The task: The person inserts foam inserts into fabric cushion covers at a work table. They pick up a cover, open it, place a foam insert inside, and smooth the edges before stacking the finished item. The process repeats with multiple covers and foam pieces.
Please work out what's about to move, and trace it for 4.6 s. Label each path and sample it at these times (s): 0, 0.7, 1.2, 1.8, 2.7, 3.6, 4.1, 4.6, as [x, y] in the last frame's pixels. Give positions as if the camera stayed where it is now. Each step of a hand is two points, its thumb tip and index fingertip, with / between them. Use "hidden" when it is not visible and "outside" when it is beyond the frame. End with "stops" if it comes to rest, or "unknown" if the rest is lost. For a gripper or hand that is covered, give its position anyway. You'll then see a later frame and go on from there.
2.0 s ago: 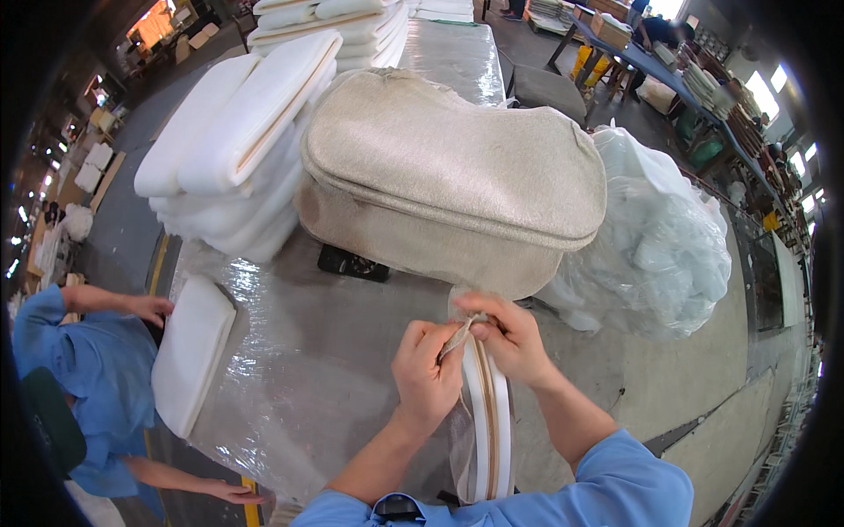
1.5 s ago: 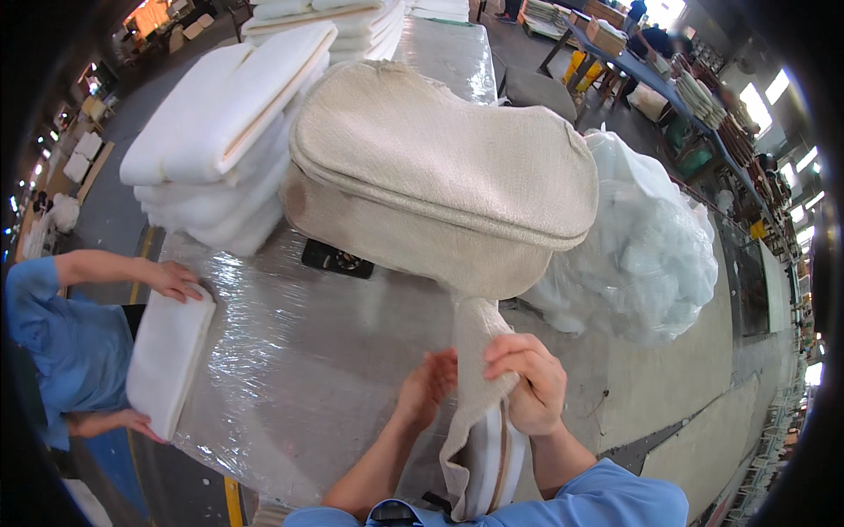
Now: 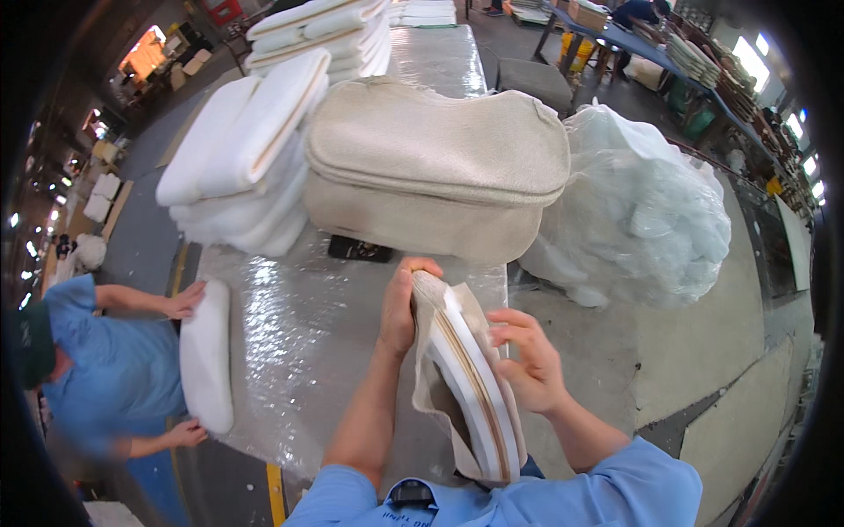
beige fabric cushion cover with white foam insert: [464, 379] [442, 435] [457, 453] [446, 443] [455, 425] [464, 473] [466, 463] [471, 466]
left hand: [404, 271]/[435, 274] [309, 451]/[326, 434] [339, 490]/[343, 474] [339, 464]/[336, 442] [406, 435]/[419, 419] [460, 446]/[453, 450] [499, 423]/[484, 420] [496, 419]/[480, 421]
right hand: [499, 360]/[492, 335] [576, 354]/[541, 345] [567, 365]/[539, 367] [557, 357]/[544, 370] [509, 464]/[513, 431] [523, 459]/[514, 448] [516, 440]/[507, 433] [490, 438]/[493, 425]

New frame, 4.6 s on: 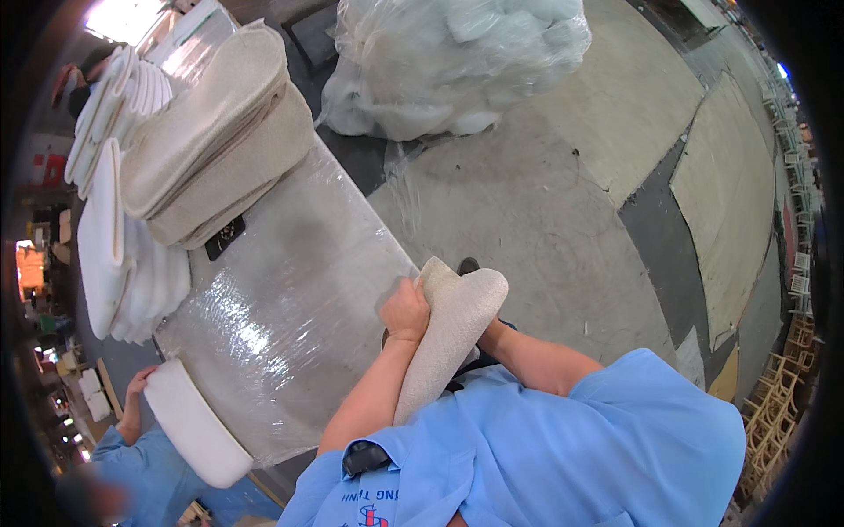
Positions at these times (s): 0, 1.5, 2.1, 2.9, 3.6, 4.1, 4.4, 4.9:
beige fabric cushion cover with white foam insert: [444, 336] [442, 350] [421, 354] [387, 378] [320, 320] [382, 346] [405, 347] [407, 339]
left hand: [419, 278]/[411, 290] [386, 357]/[384, 356] [353, 356]/[357, 366] [335, 418]/[362, 405] [274, 336]/[288, 320] [364, 304]/[362, 305] [376, 308]/[368, 306] [371, 293]/[365, 294]
right hand: [448, 299]/[445, 286] [441, 282]/[438, 272] [408, 271]/[423, 264] [425, 296]/[432, 293] [348, 320]/[331, 276] [401, 386]/[402, 362] [473, 367]/[473, 362] [391, 288]/[392, 278]

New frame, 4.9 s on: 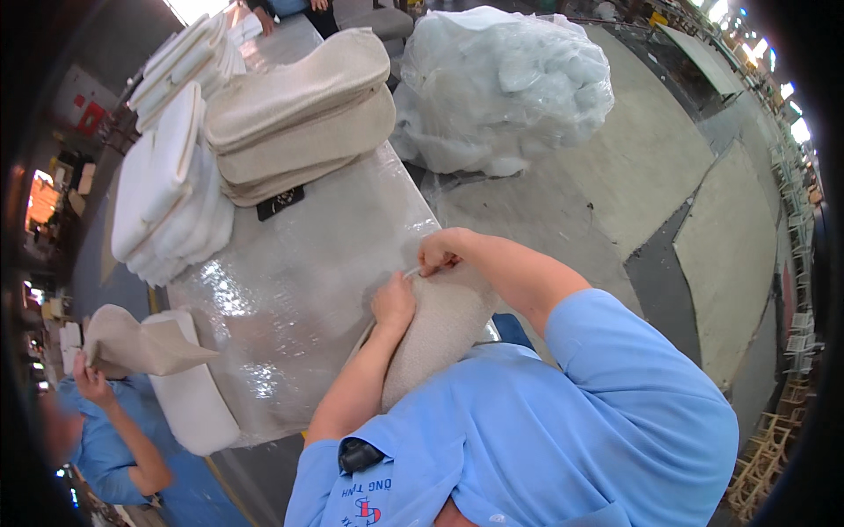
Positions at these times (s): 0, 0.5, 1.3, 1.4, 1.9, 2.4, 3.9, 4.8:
beige fabric cushion cover with white foam insert: [433, 329] [436, 337] [425, 343] [422, 340] [415, 327] [402, 327] [379, 332] [406, 324]
left hand: [409, 278]/[400, 281] [405, 282]/[401, 286] [371, 311]/[366, 329] [371, 309]/[364, 324] [356, 398]/[366, 388] [314, 371]/[338, 364] [349, 334]/[376, 337] [408, 349]/[390, 312]
right hand: [426, 278]/[426, 273] [410, 271]/[416, 270] [402, 268]/[411, 270] [399, 270]/[405, 270] [466, 275]/[460, 284] [438, 222]/[432, 251] [425, 267]/[400, 223] [424, 263]/[441, 232]

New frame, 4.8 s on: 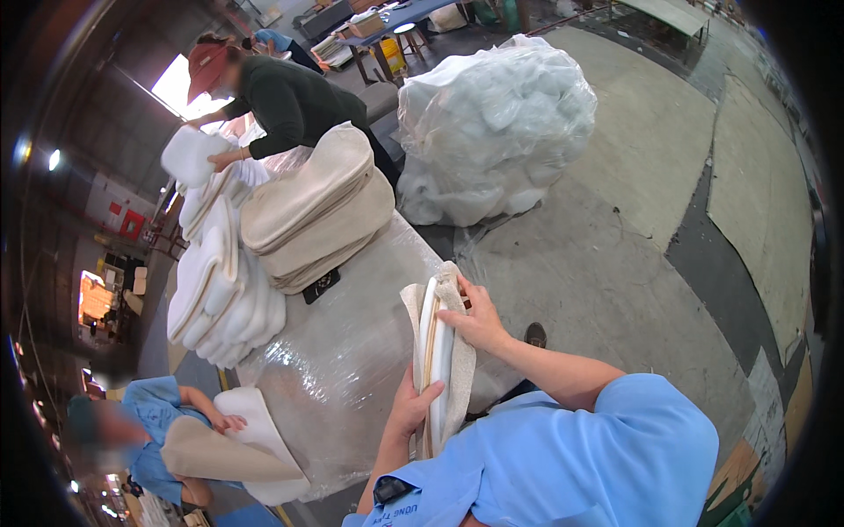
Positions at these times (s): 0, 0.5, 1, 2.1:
beige fabric cushion cover with white foam insert: [438, 361] [466, 339] [461, 336] [450, 315]
left hand: [441, 382]/[426, 354] [448, 284]/[430, 257] [438, 257]/[436, 250] [424, 259]/[422, 263]
right hand: [443, 306]/[457, 276] [464, 263]/[459, 259] [457, 266]/[454, 264] [449, 232]/[436, 242]

